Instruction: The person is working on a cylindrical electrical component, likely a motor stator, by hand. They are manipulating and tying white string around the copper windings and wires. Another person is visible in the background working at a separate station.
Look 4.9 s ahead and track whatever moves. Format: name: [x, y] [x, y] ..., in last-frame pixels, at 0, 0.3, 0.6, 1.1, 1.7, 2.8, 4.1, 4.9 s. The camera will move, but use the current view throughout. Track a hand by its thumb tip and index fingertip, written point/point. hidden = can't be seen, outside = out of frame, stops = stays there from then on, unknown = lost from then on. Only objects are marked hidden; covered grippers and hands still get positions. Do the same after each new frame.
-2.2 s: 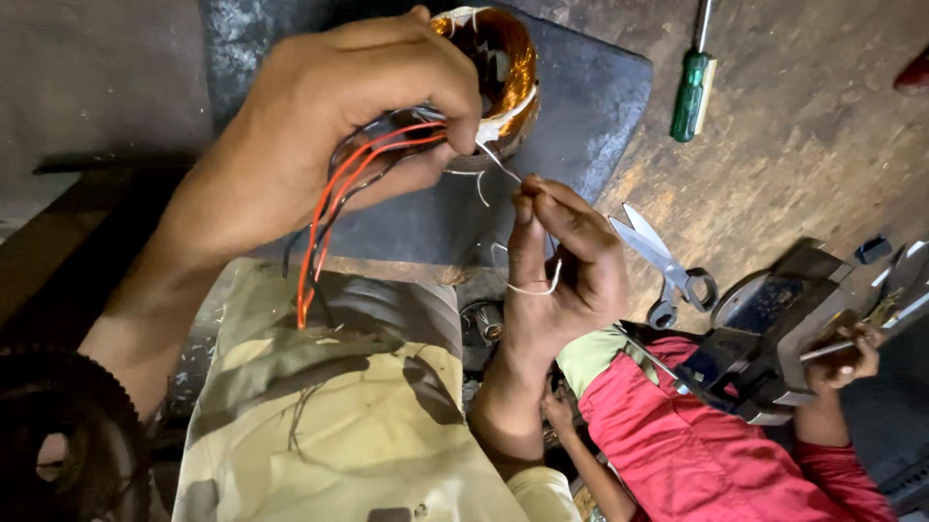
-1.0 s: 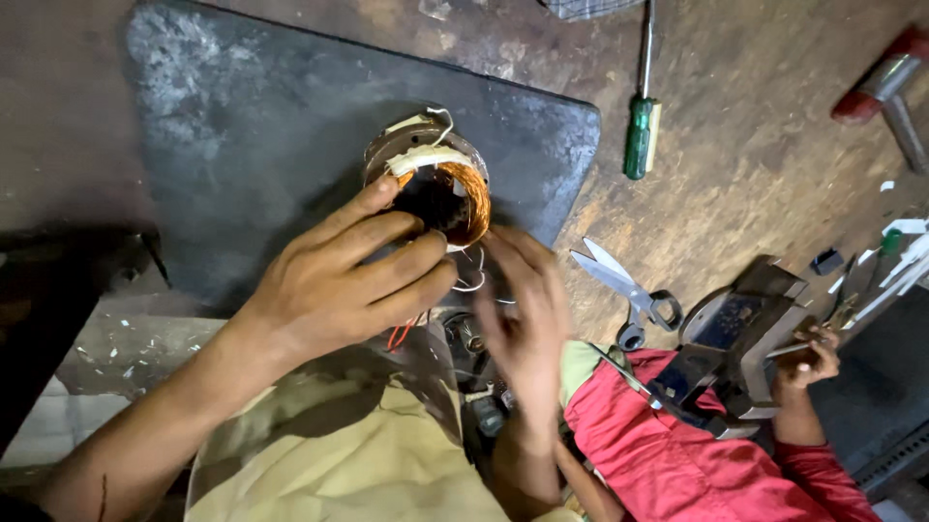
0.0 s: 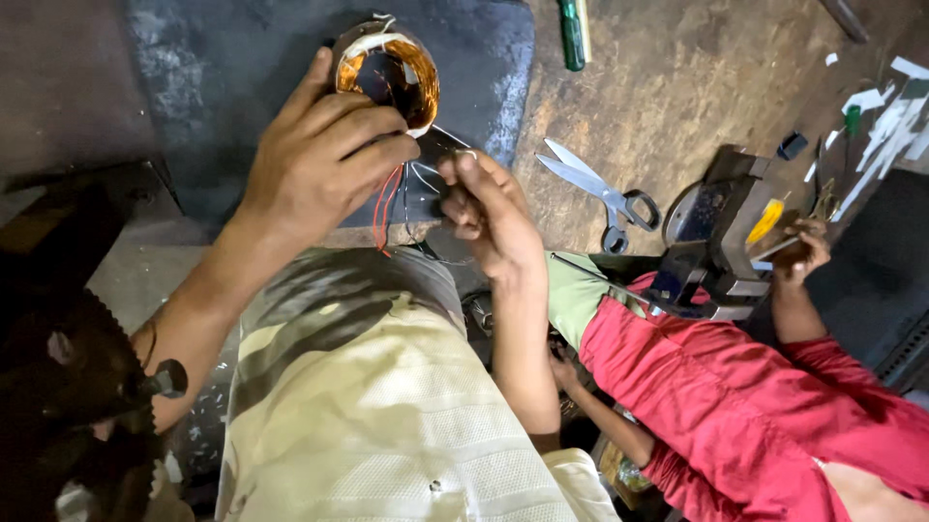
motor stator with copper windings and lead wires: [386, 81] [379, 77] [374, 79] [355, 62] [370, 74] [380, 90] [350, 120] [379, 137]
white string: [451, 141] [464, 185] [388, 164] [368, 108] [396, 125] [478, 191] [508, 168] [453, 240]
left hand: [391, 168]/[406, 148] [385, 164]/[402, 146] [380, 165]/[392, 147] [373, 162]/[379, 151] [382, 168]/[396, 152] [369, 162]/[388, 155] [364, 155]/[354, 118] [355, 179]/[366, 176]
right hand: [470, 163]/[454, 178] [492, 216]/[463, 216] [436, 155]/[413, 128] [363, 78]/[385, 83] [384, 50]/[394, 51] [543, 233]/[552, 229] [665, 294]/[703, 287] [416, 179]/[420, 146]

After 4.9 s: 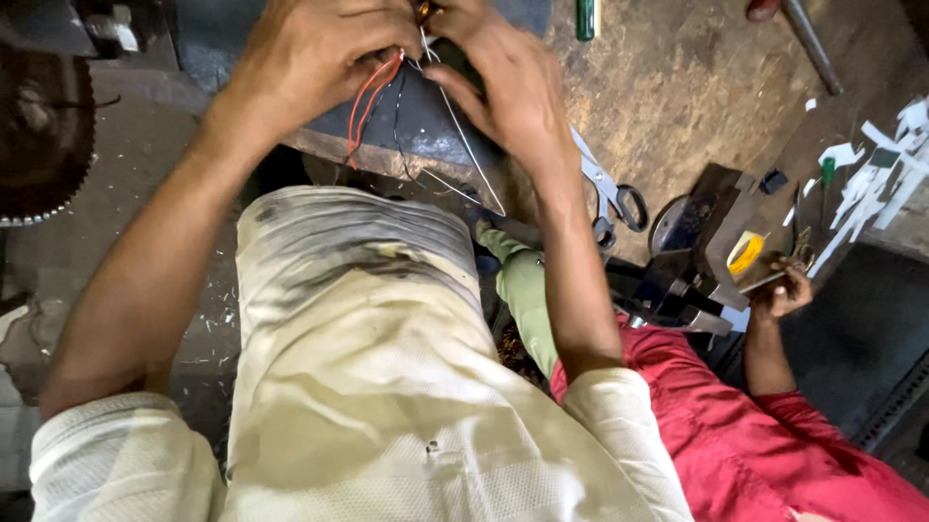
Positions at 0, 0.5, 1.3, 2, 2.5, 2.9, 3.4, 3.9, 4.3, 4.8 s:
motor stator with copper windings and lead wires: [422, 15] outside outside outside outside outside stops
white string: [467, 148] [457, 122] [450, 122] [455, 125] [442, 38] [418, 14] [427, 15] [443, 63] [417, 61] [435, 55]
left hand: [390, 61]/[404, 47] [389, 70]/[401, 51] [384, 60]/[392, 47] [386, 42]/[407, 21] [388, 46]/[400, 20] [389, 43]/[394, 8] [387, 53]/[405, 19] [391, 42]/[395, 14] [386, 35]/outside [387, 46]/[400, 4]
right hand: [444, 79]/[456, 35] [436, 49]/[445, 34] [465, 39]/[477, 9] [518, 69]/[488, 90] [428, 54]/[442, 8] [416, 50]/[417, 15] [414, 52]/[423, 9] [450, 49]/[448, 29] [413, 97]/[412, 59] [420, 68]/[429, 38]

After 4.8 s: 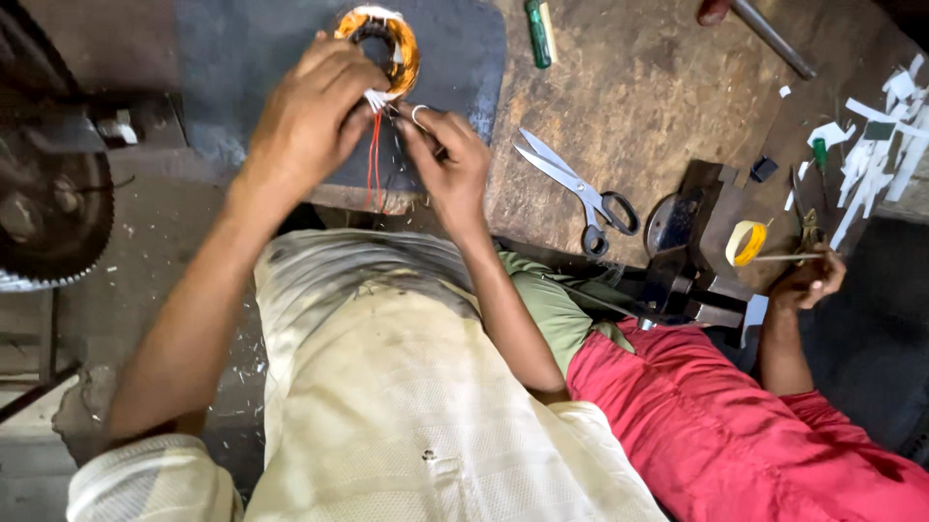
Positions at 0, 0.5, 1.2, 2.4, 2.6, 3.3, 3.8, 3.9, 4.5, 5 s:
motor stator with copper windings and lead wires: [379, 51] [389, 53] [394, 41] [394, 24] [401, 31] [395, 38] [471, 39] [486, 31] [476, 50] [506, 60]
white string: [415, 115] [413, 88] [439, 145] [483, 137] [523, 179] [551, 206] [566, 251] [521, 236] [422, 232] [530, 203]
left hand: [371, 114]/[377, 79] [371, 117]/[386, 84] [372, 87]/[384, 65] [367, 62]/[359, 40] [371, 55]/[378, 22] [389, 37]/[383, 14] [441, 53]/[411, 14] [446, 42]/[409, 6] [445, 58]/[430, 18] [477, 91]/[467, 49]
right hand: [403, 128]/[407, 102] [405, 114]/[410, 85] [412, 103]/[406, 50] [578, 218]/[572, 220] [640, 291]/[644, 284] [714, 365]/[722, 365] [732, 356]/[728, 361] [707, 362]/[699, 359] [776, 220]/[776, 213] [551, 175]/[572, 177]

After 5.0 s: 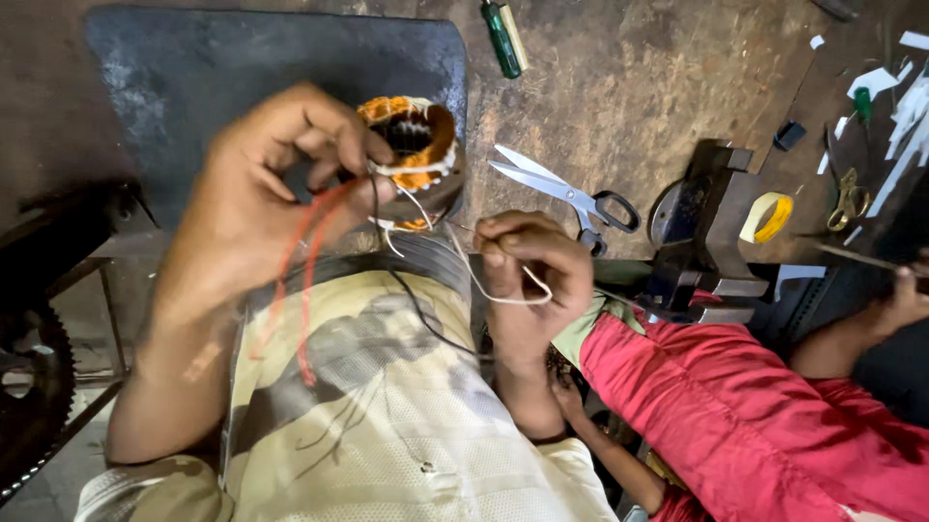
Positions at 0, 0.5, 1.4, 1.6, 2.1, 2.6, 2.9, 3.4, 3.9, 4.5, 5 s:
motor stator with copper windings and lead wires: [406, 152] [358, 106] [352, 108] [365, 111] [366, 102] [358, 95] [373, 111] [379, 119] [376, 106] [387, 115] [389, 124]
white string: [482, 287] [460, 233] [411, 219] [421, 218] [437, 215] [424, 207] [444, 200] [459, 215] [471, 237] [400, 142] [404, 136]
left hand: [383, 194]/[352, 159] [363, 159]/[345, 143] [353, 182]/[354, 148] [350, 179]/[361, 151] [350, 169]/[360, 127] [345, 165]/[349, 136] [356, 185]/[366, 143] [357, 167]/[359, 146] [372, 166]/[389, 108] [397, 183]/[386, 114] [401, 184]/[387, 137]
right hand: [501, 249]/[528, 245] [487, 218]/[511, 219] [409, 191]/[423, 187] [406, 195]/[421, 190] [419, 208]/[426, 191] [432, 257]/[427, 235] [457, 235]/[453, 235] [466, 222]/[463, 230] [443, 244]/[433, 252] [403, 152]/[411, 133] [414, 110]/[426, 97]

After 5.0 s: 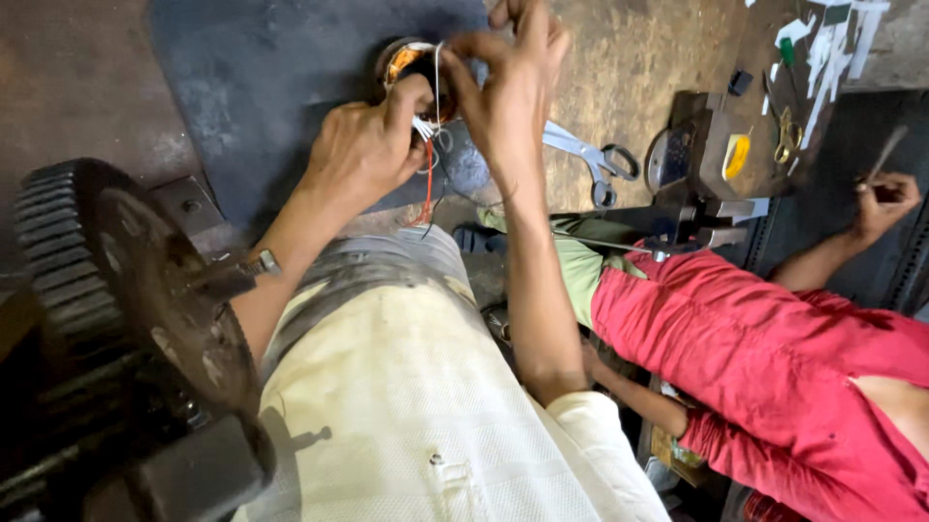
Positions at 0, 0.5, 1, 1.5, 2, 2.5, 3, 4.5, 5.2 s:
motor stator with copper windings and lead wires: [417, 80] [416, 79] [414, 82] [424, 104] [427, 95] [446, 98] [438, 97] [421, 96] [418, 100]
white string: [437, 90] [430, 96] [451, 138] [488, 197] [496, 216] [486, 194] [484, 158] [443, 145] [454, 150]
left hand: [424, 146]/[419, 92] [421, 144]/[413, 93] [418, 140]/[413, 95] [424, 159]/[436, 125] [415, 152]/[418, 132] [415, 148]/[425, 137] [409, 145]/[426, 127] [401, 156]/[412, 132] [400, 151]/[406, 135]
right hand: [447, 62]/[462, 48] [458, 49]/[475, 38] [635, 143]/[653, 112] [560, 256]/[564, 246] [445, 148]/[443, 125] [481, 134]/[492, 102] [505, 188]/[482, 193] [442, 167]/[435, 132] [465, 163]/[448, 137]

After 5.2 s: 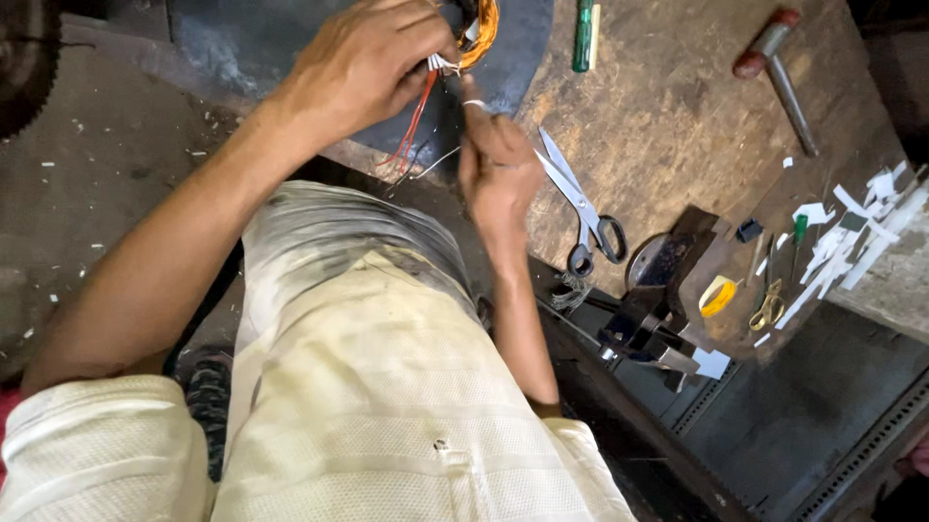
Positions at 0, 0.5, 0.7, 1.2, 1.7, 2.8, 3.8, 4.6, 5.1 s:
motor stator with copper windings and lead wires: [462, 25] [460, 23] [461, 21] [444, 14] [440, 3] hidden [504, 3] outside outside
white string: [470, 104] [462, 99] [469, 91] [459, 99] [445, 84] [556, 125] [560, 171] [522, 127] [511, 114]
left hand: [418, 73]/[433, 52] [414, 69]/[442, 45] [408, 68]/[439, 46] [434, 69]/[444, 41] [427, 49]/[437, 26] unknown
right hand: [474, 127]/[472, 85] [462, 112]/[459, 94] [487, 82]/[490, 66] [464, 89]/[495, 55] [453, 48]/[467, 36] [633, 238]/[621, 235] [636, 278]/[647, 276] [508, 81]/[513, 83] [487, 89]/[493, 83]

